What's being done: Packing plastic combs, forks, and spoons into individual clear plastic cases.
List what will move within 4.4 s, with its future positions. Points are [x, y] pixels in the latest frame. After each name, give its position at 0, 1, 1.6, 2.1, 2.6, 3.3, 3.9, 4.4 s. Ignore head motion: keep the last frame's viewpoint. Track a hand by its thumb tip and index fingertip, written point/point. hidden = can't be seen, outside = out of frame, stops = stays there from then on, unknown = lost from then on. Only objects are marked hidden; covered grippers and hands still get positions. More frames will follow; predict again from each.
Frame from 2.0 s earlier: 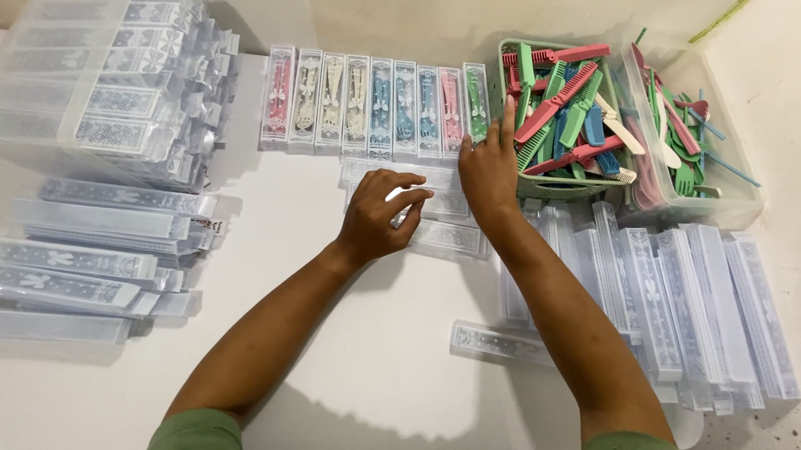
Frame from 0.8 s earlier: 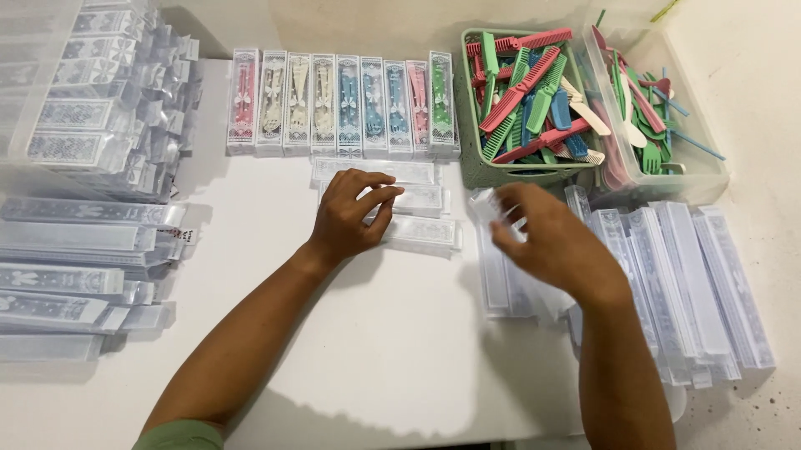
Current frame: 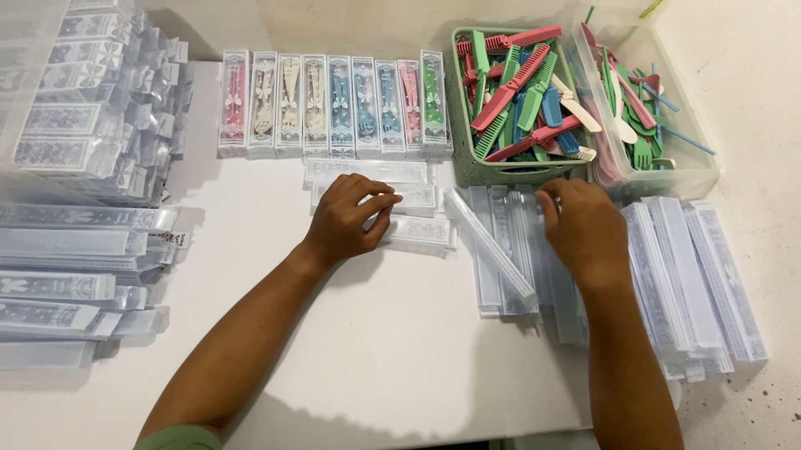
clear patterned plastic case: [396, 229] [400, 232] [408, 247] [411, 204] [406, 195] [406, 185] [403, 195] [394, 192]
left hand: [385, 208]/[395, 201] [393, 221]/[403, 208] [409, 272]/[411, 223] [419, 223]/[406, 176] [416, 213]/[402, 172] [394, 190]/[407, 168] [398, 200]/[381, 194] [406, 207]/[383, 190]
right hand: [539, 195]/[547, 194] [467, 246]/[474, 206] [473, 227]/[478, 203] [473, 202]/[481, 187] [465, 193]/[464, 177] [461, 191]/[467, 187] [465, 204]/[473, 200] [605, 109]/[597, 93]

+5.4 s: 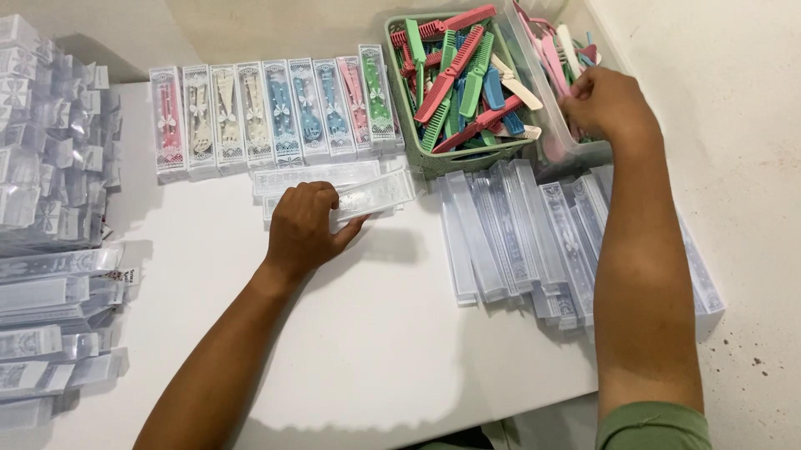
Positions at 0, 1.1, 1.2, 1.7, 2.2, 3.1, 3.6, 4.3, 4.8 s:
clear patterned plastic case: [348, 200] [346, 201] [345, 201] [346, 202] [351, 194] [336, 187] [351, 199] [350, 201] [344, 192]
pink plastic spoon: hidden hidden hidden [574, 82] [604, 90] [472, 164] [391, 195] [355, 203] [348, 196]
left hand: [363, 218]/[333, 205] [362, 217]/[333, 201] [363, 217]/[332, 203] [362, 217]/[333, 203] [351, 206]/[344, 175] [350, 202]/[325, 164] [364, 215]/[350, 175] [363, 213]/[353, 178] [358, 205]/[338, 171]
right hand: [566, 110]/[574, 102] [580, 117]/[575, 117] [572, 110]/[557, 107] [573, 86]/[572, 80] [616, 106]/[671, 81] [505, 164]/[512, 152] [449, 181]/[436, 170] [433, 197]/[448, 156] [545, 85]/[531, 84]

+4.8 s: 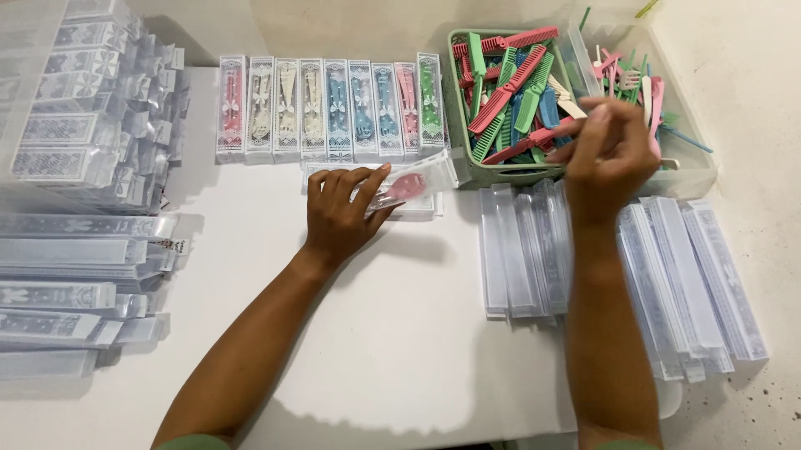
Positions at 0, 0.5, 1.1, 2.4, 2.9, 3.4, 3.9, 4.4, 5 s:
pink plastic fork: [656, 115] [653, 105] [659, 88] [507, 173] [512, 183] [480, 200] [431, 200] stops
left hand: [399, 202]/[387, 167] [392, 202]/[384, 168] [390, 202]/[380, 166] [385, 202]/[376, 166] [390, 204]/[386, 170] [405, 216]/[403, 179] [399, 212]/[399, 174] [404, 212]/[404, 179] [402, 214]/[404, 178]
right hand: [601, 108]/[586, 107] [651, 135]/[669, 136] [677, 126]/[676, 99] [539, 179]/[565, 177] [552, 178]/[558, 167] [526, 180]/[522, 169] [475, 192]/[478, 172] [468, 195]/[463, 195] [490, 187]/[485, 186]

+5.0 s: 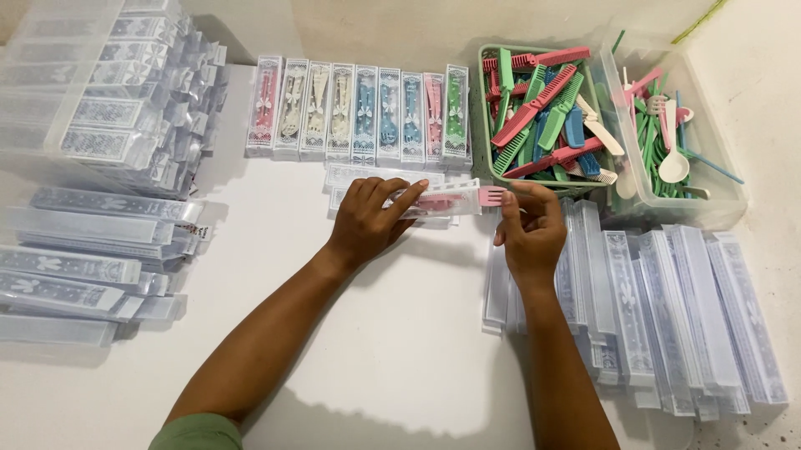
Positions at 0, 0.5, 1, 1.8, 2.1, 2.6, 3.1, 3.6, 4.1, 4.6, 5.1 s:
clear patterned plastic case: [414, 200] [414, 204] [413, 201] [401, 190] [404, 191] [404, 192] [405, 192] [406, 194] [408, 197] stops
pink plastic fork: [451, 199] [428, 205] [424, 205] [408, 193] [412, 193] [411, 194] [413, 195] [411, 199] [415, 199] stops
pink plastic chopstick: hidden hidden hidden hidden hidden [671, 109] [653, 101] [594, 159] [535, 204] [466, 209] [437, 203]
left hand: [418, 215]/[423, 180] [423, 218]/[427, 185] [421, 217]/[425, 185] [402, 205]/[406, 167] [403, 206]/[410, 170] [408, 208]/[411, 171] [408, 209]/[412, 172] [408, 212]/[410, 175] [409, 212]/[413, 175] stops
right hand: [509, 195]/[504, 194] [487, 204]/[483, 202] [486, 204]/[472, 203] [653, 133]/[663, 135] [630, 145]/[649, 144] [673, 106]/[677, 115] [668, 120]/[677, 106] [654, 180]/[647, 170] [574, 195]/[584, 174] [508, 206]/[508, 205] [480, 208]/[481, 198]

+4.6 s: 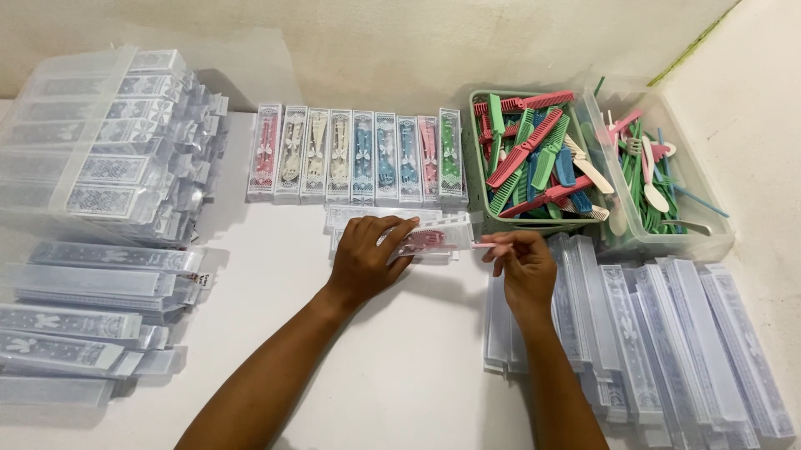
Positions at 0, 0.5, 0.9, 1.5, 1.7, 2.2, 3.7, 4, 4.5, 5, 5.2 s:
pink plastic chopstick: [463, 246] [434, 242] [416, 245] hidden hidden hidden hidden hidden hidden hidden hidden
pink plastic chopstick: hidden hidden hidden hidden hidden hidden [660, 136] [665, 127] [640, 197] [546, 234] [538, 243]
left hand: [409, 251]/[415, 219] [412, 252]/[416, 219] [408, 249]/[413, 218] [406, 246]/[410, 213] [404, 244]/[408, 211] [405, 244]/[407, 211] [405, 251]/[411, 217] [404, 251]/[406, 218] [404, 251]/[406, 217] [406, 243]/[398, 208] [401, 240]/[400, 209]
right hand: [503, 242]/[503, 241] [476, 245]/[477, 235] [483, 251]/[500, 216] [667, 145]/[660, 142] [655, 151]/[658, 153] [647, 164]/[646, 158] [669, 147]/[667, 143] [675, 130]/[689, 123] [679, 209]/[732, 204] [583, 242]/[620, 236] [574, 249]/[614, 241]

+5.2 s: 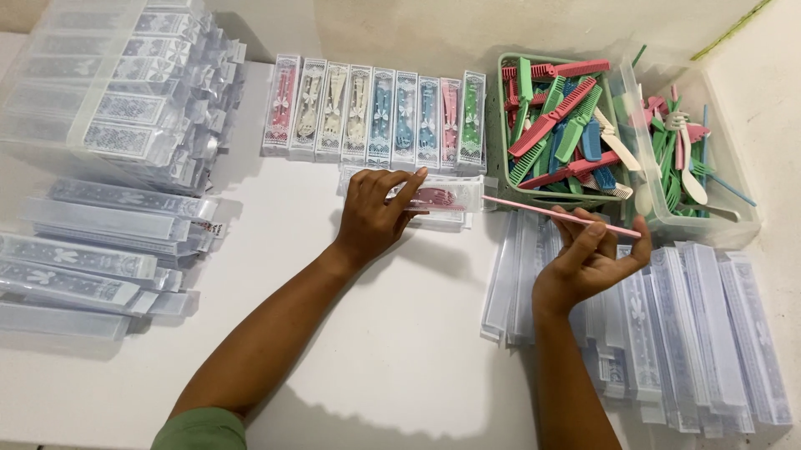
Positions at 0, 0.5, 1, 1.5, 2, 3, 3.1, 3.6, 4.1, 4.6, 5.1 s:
clear patterned plastic case: [417, 195] [424, 201] [422, 198] [424, 199] [426, 200] [427, 207] stops
pink plastic fork: [423, 198] [431, 203] [430, 200] [432, 201] [434, 203] [436, 208] [437, 207] [437, 207] [443, 214] stops
pink plastic chopstick: [561, 216] [499, 215] [458, 212] [432, 212] hidden hidden hidden hidden hidden hidden hidden
left hand: [419, 203]/[423, 170] [430, 211]/[432, 177] [425, 206]/[433, 177] [426, 205]/[434, 179] [429, 208]/[433, 180] [437, 223]/[436, 186] [437, 223]/[437, 186] [437, 220]/[438, 185] [433, 216]/[450, 199] [432, 213]/[446, 197] [435, 214]/[441, 194]
right hand: [598, 224]/[642, 219] [553, 219]/[545, 206] [506, 217]/[532, 205] [510, 221]/[493, 216] [496, 226]/[497, 203] [491, 225]/[496, 206] [489, 224]/[493, 209] [486, 224]/[499, 204] [499, 219]/[504, 206] [495, 218]/[500, 205] [499, 220]/[521, 201]

